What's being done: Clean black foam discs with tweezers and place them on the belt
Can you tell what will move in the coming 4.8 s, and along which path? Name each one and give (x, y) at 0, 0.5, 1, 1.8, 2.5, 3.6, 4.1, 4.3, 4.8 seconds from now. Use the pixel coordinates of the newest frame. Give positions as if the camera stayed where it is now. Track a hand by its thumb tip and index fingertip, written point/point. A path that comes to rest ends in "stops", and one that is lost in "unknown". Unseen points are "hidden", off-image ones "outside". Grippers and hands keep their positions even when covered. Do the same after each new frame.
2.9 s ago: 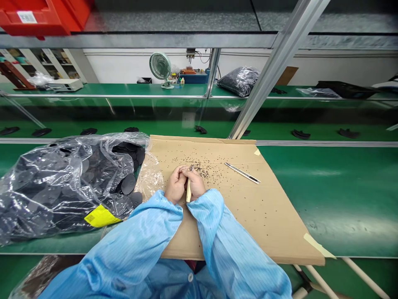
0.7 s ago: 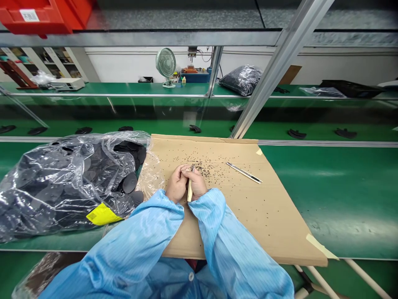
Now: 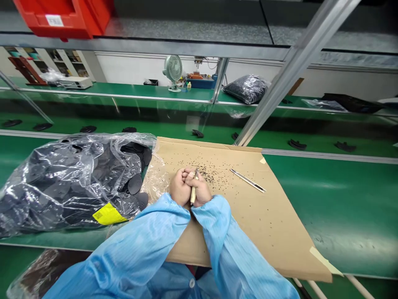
small cutters with cream handles: (194, 189) (199, 132) (205, 143) (221, 172) (201, 177) (204, 176) (197, 180) (193, 183) (192, 184)
curved black plastic part: (198, 134) (198, 134) (194, 144) (185, 170) (182, 172) (181, 167) (183, 173) (179, 176) (182, 178)
left hand: (192, 172)/(190, 170) (188, 172)/(187, 168) (188, 173)/(188, 168) (187, 169)/(185, 163) (187, 168)/(184, 162) (188, 168)/(179, 160) (185, 166)/(186, 168) (186, 166)/(188, 167) (189, 167)/(191, 169)
right hand: (186, 179)/(189, 170) (196, 138)/(197, 135) unknown

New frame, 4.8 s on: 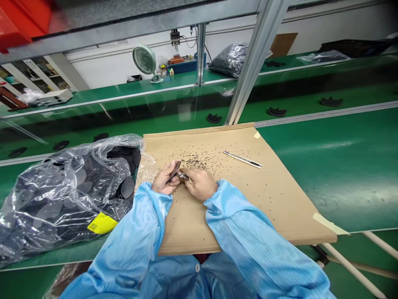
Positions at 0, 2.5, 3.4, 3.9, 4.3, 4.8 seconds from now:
small cutters with cream handles: (183, 176) (164, 148) (193, 163) stops
curved black plastic part: (174, 172) (174, 169) (165, 159) (170, 163) (172, 164) (174, 166)
black oval foam disc: hidden (153, 155) (175, 161) (171, 159) (172, 159) (174, 162)
left hand: (177, 160)/(179, 161) (170, 156)/(174, 156) (176, 161)/(173, 155) (177, 161)/(171, 156) (178, 162)/(173, 156) (178, 164)/(176, 157)
right hand: (185, 178)/(179, 172) (152, 151)/(152, 142) (183, 161)/(182, 158) (182, 162)/(183, 157) (181, 163)/(180, 153) (178, 162)/(181, 156)

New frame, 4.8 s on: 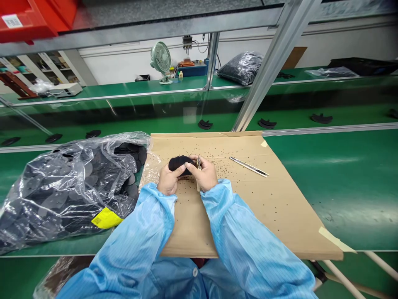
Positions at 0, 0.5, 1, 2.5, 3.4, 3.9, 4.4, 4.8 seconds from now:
small cutters with cream handles: (199, 166) (201, 165) (195, 169) (198, 167) (202, 161) (180, 171) (178, 173) (177, 173)
curved black plastic part: (205, 125) (205, 125) (205, 125) (205, 125) (180, 132) (161, 168) stops
left hand: (186, 166)/(183, 159) (188, 167)/(185, 160) (180, 162)/(182, 162) (169, 126)/(165, 120) (175, 126)/(173, 125) (163, 159)/(161, 159) stops
right hand: (186, 164)/(188, 158) (186, 163)/(191, 160) (185, 167)/(183, 162) (192, 160)/(200, 156) (195, 159)/(202, 149) (178, 176)/(176, 165) (176, 177)/(175, 167) (181, 175)/(175, 167)

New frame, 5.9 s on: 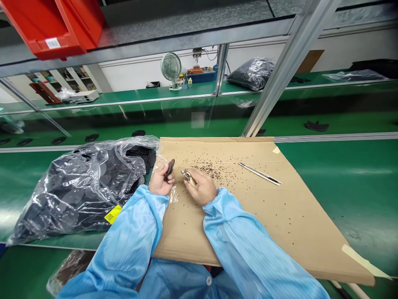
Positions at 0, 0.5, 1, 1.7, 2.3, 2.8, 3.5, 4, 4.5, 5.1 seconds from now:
small cutters with cream handles: (188, 177) (185, 181) (183, 182) (184, 182) (209, 159) (208, 161) (206, 165) (200, 177) (214, 172) (198, 175)
curved black plastic part: (170, 169) (175, 174) (174, 174) (175, 175) (176, 167) (175, 168) (174, 170) (188, 177) (177, 167) (183, 174)
black oval foam disc: hidden hidden hidden hidden hidden hidden (188, 164) (175, 167) (194, 169) (184, 170)
left hand: (171, 163)/(172, 162) (175, 166)/(176, 165) (176, 166)/(176, 165) (176, 166)/(176, 165) (180, 167)/(179, 163) unknown
right hand: (186, 181)/(184, 172) (184, 184)/(181, 174) (184, 186)/(181, 177) (186, 186)/(179, 184) (194, 162)/(196, 159) (139, 182)/(142, 174) (192, 167)/(194, 162) (196, 182)/(190, 168) (201, 167)/(203, 167) (190, 177)/(189, 166)

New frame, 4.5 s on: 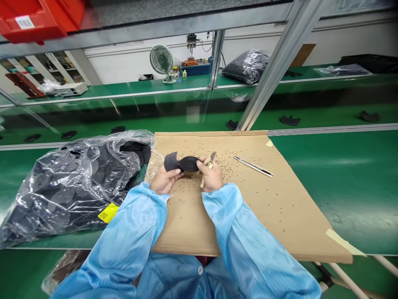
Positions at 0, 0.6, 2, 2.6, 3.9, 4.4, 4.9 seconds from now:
small cutters with cream handles: (210, 165) (194, 169) (194, 171) (190, 174) hidden (205, 164) (185, 171)
curved black plastic part: (172, 162) (179, 169) (178, 170) (178, 170) hidden hidden hidden
curved black plastic part: (232, 125) (232, 125) (232, 125) (232, 125) (239, 123) (200, 140) (166, 167)
black oval foam disc: (190, 164) (180, 164) (179, 166) (179, 166) hidden hidden hidden
left hand: (181, 169)/(179, 159) (184, 169)/(182, 160) (179, 167)/(181, 164) (180, 169)/(181, 167) (226, 127)/(219, 118) (186, 134)/(182, 132) (168, 155)/(166, 159)
right hand: (197, 161)/(199, 161) (186, 172)/(185, 160) (185, 170)/(183, 167) (185, 173)/(181, 171) unknown

